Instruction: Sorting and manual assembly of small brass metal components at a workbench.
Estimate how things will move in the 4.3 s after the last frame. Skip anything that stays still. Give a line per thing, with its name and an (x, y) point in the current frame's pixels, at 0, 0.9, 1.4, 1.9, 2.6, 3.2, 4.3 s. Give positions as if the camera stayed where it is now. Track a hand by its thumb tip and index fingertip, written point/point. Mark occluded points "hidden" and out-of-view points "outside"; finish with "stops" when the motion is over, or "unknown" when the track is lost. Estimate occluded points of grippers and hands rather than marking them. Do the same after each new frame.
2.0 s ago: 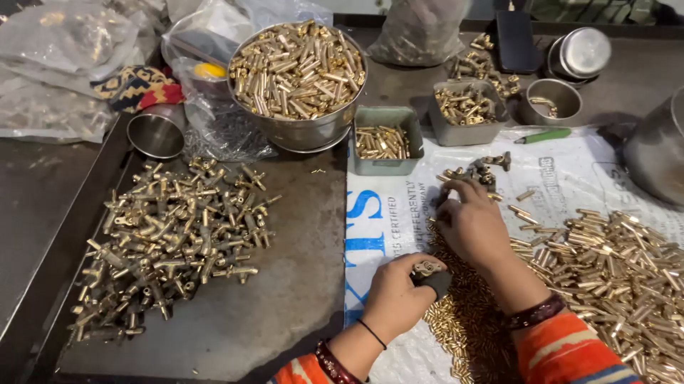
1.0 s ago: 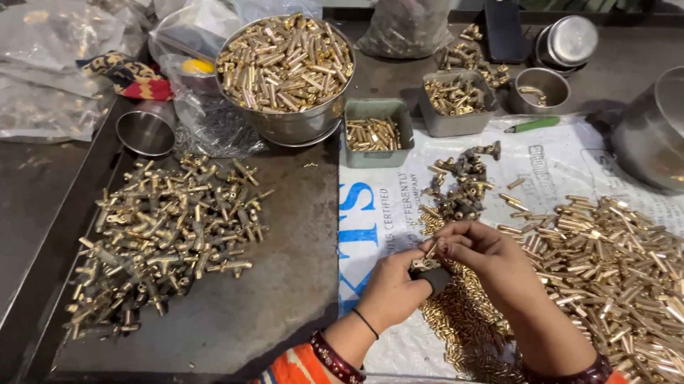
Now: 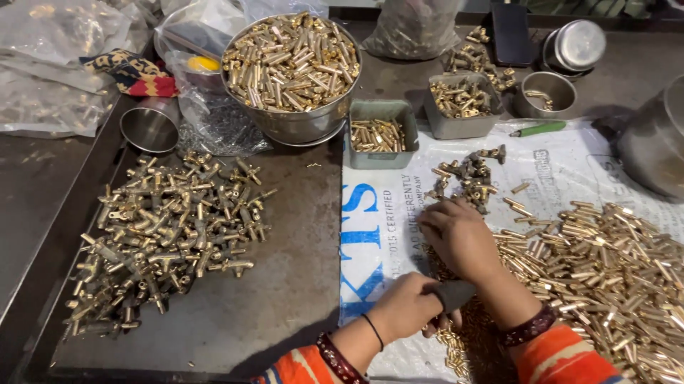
bunch of brass valve bodies: (440, 318) (408, 283) (410, 288) (412, 293) (418, 295) (416, 292) (415, 289)
left hand: (455, 297)/(456, 319) (407, 244)/(419, 266) (415, 249)/(421, 268) (419, 255)/(426, 271) (424, 254)/(435, 278) (415, 255)/(429, 275) (417, 255)/(431, 270)
right hand: (424, 231)/(422, 220) (425, 274)/(424, 262) (432, 281)/(433, 271) (434, 284)/(437, 275) stops

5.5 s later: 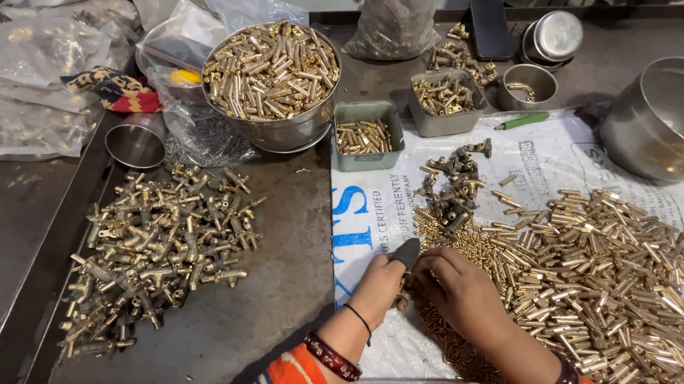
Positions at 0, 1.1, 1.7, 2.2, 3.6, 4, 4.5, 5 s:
bunch of brass valve bodies: (404, 286) (412, 252) (409, 262) (412, 268) (405, 263) (411, 266) (417, 275) (408, 301)
short brass spindle: hidden hidden hidden hidden hidden (447, 247) (426, 265) hidden
left hand: (409, 251)/(417, 267) (419, 273)/(422, 246) (422, 278)/(423, 263) (421, 284)/(418, 256) (422, 269)/(423, 267) (423, 281)/(430, 270) (426, 291)/(430, 274) (424, 271)/(437, 279)
right hand: (421, 281)/(423, 267) (441, 260)/(441, 233) (446, 272)/(433, 251) (430, 273)/(430, 263) (497, 198)/(503, 190) (455, 236)/(446, 228) (442, 261)/(436, 247) (438, 278)/(430, 247)

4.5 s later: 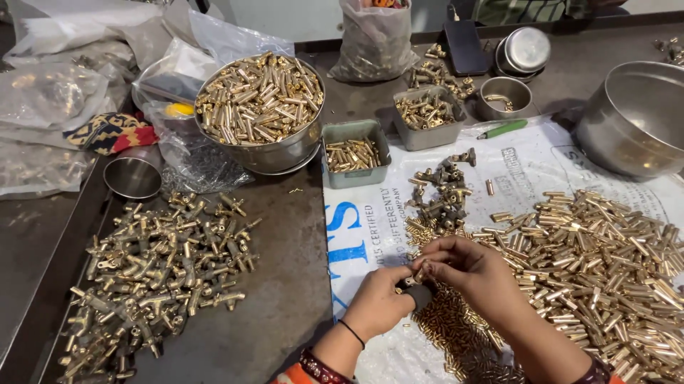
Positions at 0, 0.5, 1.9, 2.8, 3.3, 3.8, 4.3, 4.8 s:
bunch of brass valve bodies: (410, 281) (404, 307) (390, 287) (394, 294) (395, 293) (390, 290) (387, 280) (397, 287)
left hand: (420, 295)/(424, 279) (416, 276)/(430, 283) (386, 244)/(406, 273) (399, 255)/(413, 276) (401, 271)/(414, 271) (398, 274)/(402, 261) (386, 254)/(393, 240) (408, 273)/(415, 267)
right hand: (433, 265)/(427, 252) (430, 282)/(421, 252) (418, 266)/(417, 256) (421, 269)/(421, 266) (457, 231)/(460, 210) (439, 228)/(449, 220) (469, 214)/(469, 209) (444, 266)/(446, 255)

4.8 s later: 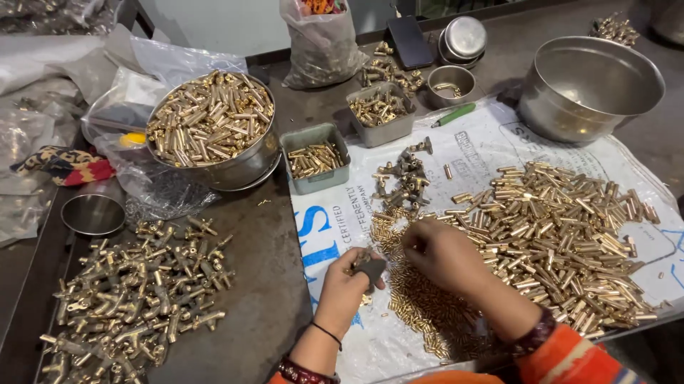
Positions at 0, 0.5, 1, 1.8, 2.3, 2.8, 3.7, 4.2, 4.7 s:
bunch of brass valve bodies: (366, 283) (368, 268) (375, 267) (372, 272) (370, 270) (377, 275) (363, 294) (347, 280) (354, 288)
short brass spindle: hidden hidden hidden hidden (414, 219) (384, 260) hidden hidden hidden
left hand: (374, 268)/(381, 261) (388, 279)/(389, 261) (389, 279)/(386, 259) (385, 280)/(386, 258) (381, 279)/(388, 264) (395, 283)/(390, 271) (368, 260)/(385, 266) (343, 241)/(361, 257) (350, 242)/(368, 261)
right hand: (407, 255)/(408, 244) (403, 262)/(396, 252) (406, 258)/(394, 251) (397, 267)/(391, 259) (420, 226)/(422, 216) (392, 253)/(384, 247) (385, 265)/(376, 247) (378, 271)/(381, 262) (372, 267)/(369, 254)

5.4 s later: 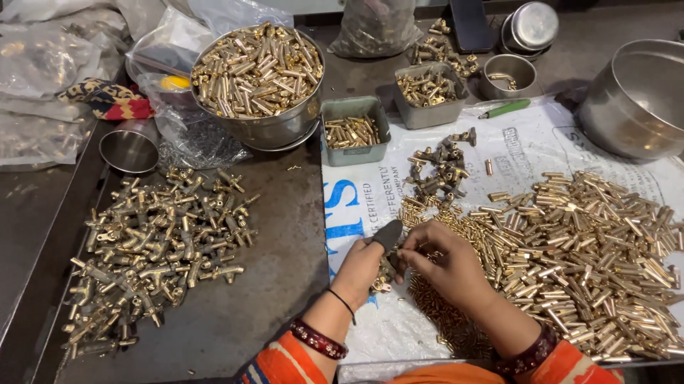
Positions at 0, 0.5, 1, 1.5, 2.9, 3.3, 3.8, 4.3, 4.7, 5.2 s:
bunch of brass valve bodies: hidden hidden (423, 171) (419, 161) (395, 248) (386, 237) (402, 234) (413, 255) (396, 249) (409, 254)
short brass spindle: hidden hidden hidden hidden hidden hidden hidden hidden (418, 197) (419, 240)
left hand: (388, 238)/(405, 246) (162, 198)/(155, 187) (362, 207)/(358, 192) (418, 194)/(416, 186) (394, 236)/(402, 226) (386, 230)/(392, 219) (399, 251)/(404, 228) (422, 267)/(424, 251) (405, 261)/(411, 245) (411, 271)/(418, 251)
right hand: (407, 258)/(411, 247) (398, 323)/(387, 307) (464, 234)/(463, 220) (466, 225)/(467, 214) (423, 215)/(423, 205) (407, 250)/(414, 239) (427, 227)/(419, 215) (425, 208)/(425, 193) (421, 204)/(421, 192) (435, 236)/(429, 218)

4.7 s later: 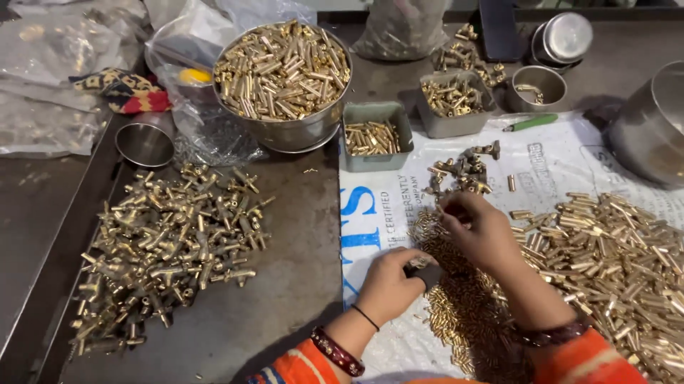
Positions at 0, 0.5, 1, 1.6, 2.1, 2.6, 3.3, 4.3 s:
bunch of brass valve bodies: (418, 265) (430, 270) (433, 272) (437, 283) (403, 259) (411, 274) (418, 284) (459, 355)
short brass spindle: (440, 210) (441, 256) (441, 260) (445, 272) hidden hidden hidden hidden
left hand: (425, 277)/(432, 260) (430, 287)/(438, 265) (436, 286)/(437, 263) (450, 297)/(446, 298) (403, 232)/(416, 249) (406, 236)/(423, 277) (419, 249)/(430, 281) (461, 371)/(472, 372)
right hand: (444, 218)/(444, 204) (459, 253)/(453, 233) (459, 255)/(451, 239) (457, 272)/(450, 247) (441, 305)/(429, 285) (444, 285)/(440, 272) (435, 286)/(436, 274) (404, 247)/(394, 227)

